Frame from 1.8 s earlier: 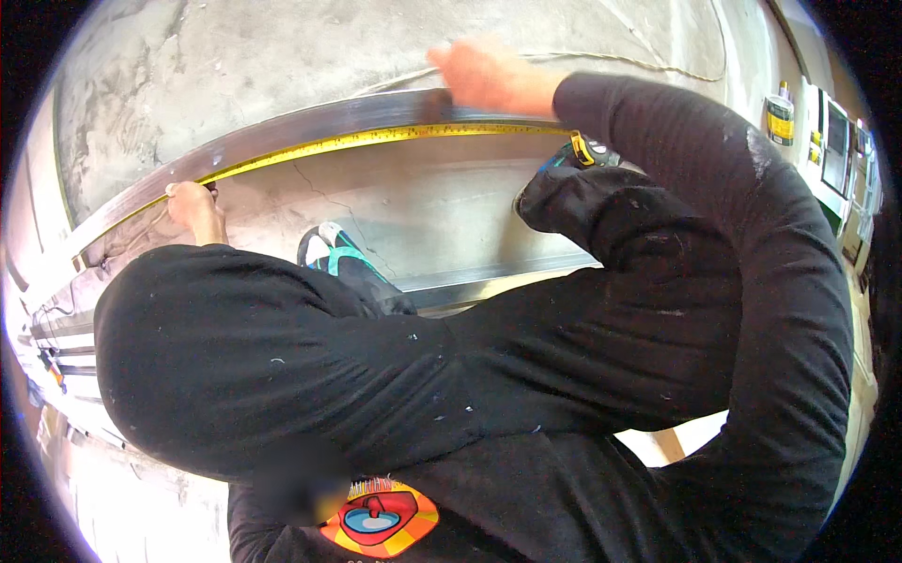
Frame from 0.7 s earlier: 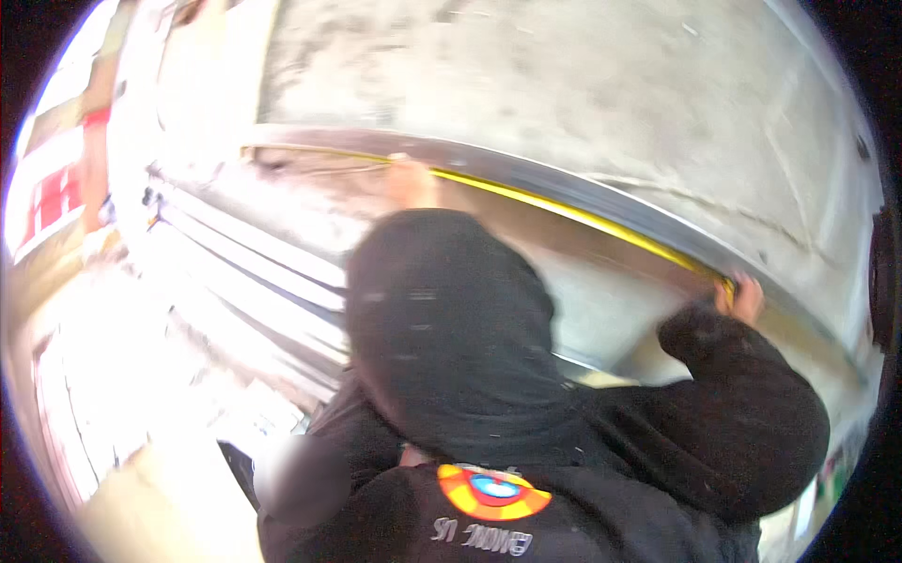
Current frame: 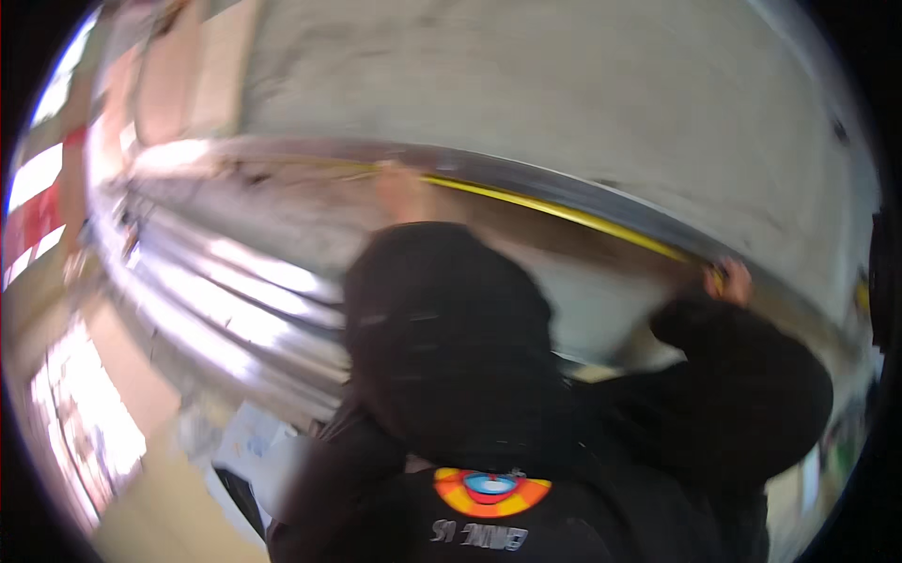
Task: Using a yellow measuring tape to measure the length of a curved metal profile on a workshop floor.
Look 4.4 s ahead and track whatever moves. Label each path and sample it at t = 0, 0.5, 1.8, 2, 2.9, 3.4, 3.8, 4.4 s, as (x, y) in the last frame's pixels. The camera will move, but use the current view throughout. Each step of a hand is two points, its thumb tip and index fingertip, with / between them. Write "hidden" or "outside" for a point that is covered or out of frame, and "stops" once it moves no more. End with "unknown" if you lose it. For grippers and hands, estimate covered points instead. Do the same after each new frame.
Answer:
yellow and black tape measure: (717, 274) (724, 282) (720, 276) (729, 290) (720, 287) (718, 286) (719, 282) (719, 273)
left hand: (407, 165)/(402, 170) (381, 156)/(401, 160) (380, 157)/(402, 167) (409, 154)/(425, 167) (398, 165)/(410, 166) (384, 174)/(402, 173) (481, 187)/(480, 183) (428, 203)/(420, 194)

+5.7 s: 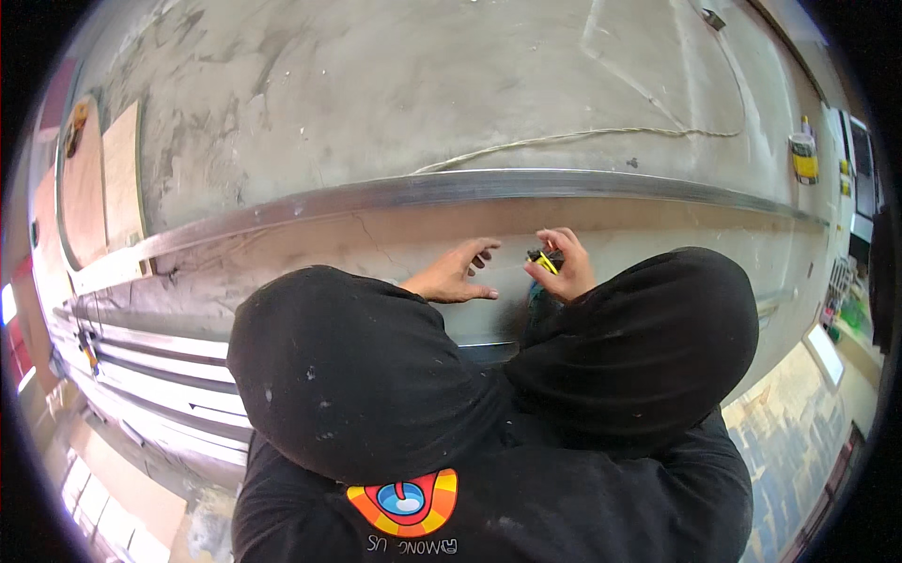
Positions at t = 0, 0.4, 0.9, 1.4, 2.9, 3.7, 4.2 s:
yellow and black tape measure: (545, 262) (486, 252) (450, 281) (390, 271) (312, 207) (301, 213) (305, 208)
left hand: (496, 296)/(499, 247) (502, 275)/(487, 218) (483, 306)/(432, 272) (394, 270)/(369, 272) (320, 202)/(284, 203) (322, 204)/(275, 215) (325, 202)/(277, 210)
right hand: (530, 267)/(544, 237) (485, 246)/(475, 224) (465, 282)/(467, 273) (530, 224)/(535, 228) (628, 188)/(634, 181) (643, 194)/(638, 185) (681, 202)/(680, 190)

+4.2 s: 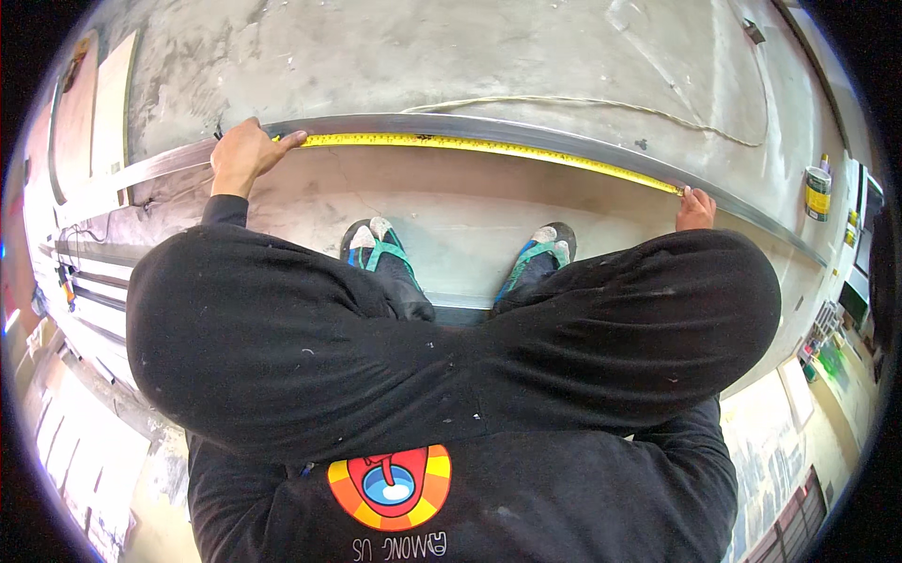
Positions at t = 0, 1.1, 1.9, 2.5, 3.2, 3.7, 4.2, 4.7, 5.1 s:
yellow and black tape measure: (279, 139) (278, 137) (252, 144) (246, 143) stops
left hand: (301, 134)/(252, 140) (289, 136)/(257, 135) (262, 146)/(230, 148) (253, 148)/(223, 146) (253, 151)/(220, 152) stops
right hand: (685, 197)/(686, 186) (672, 193)/(673, 183) (647, 187)/(647, 174) (643, 186)/(641, 174) stops

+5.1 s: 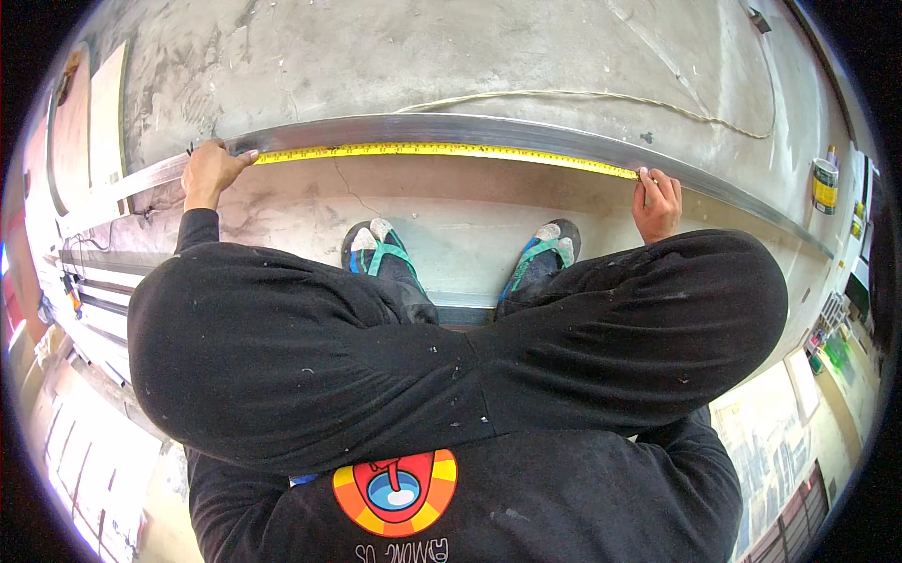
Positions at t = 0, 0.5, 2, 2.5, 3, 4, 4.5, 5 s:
right hand: (643, 182)/(644, 170) (644, 184)/(644, 170) (644, 184)/(645, 170) (645, 184)/(646, 168) (641, 185)/(646, 166) (652, 188)/(677, 177) (673, 181)/(686, 166) outside

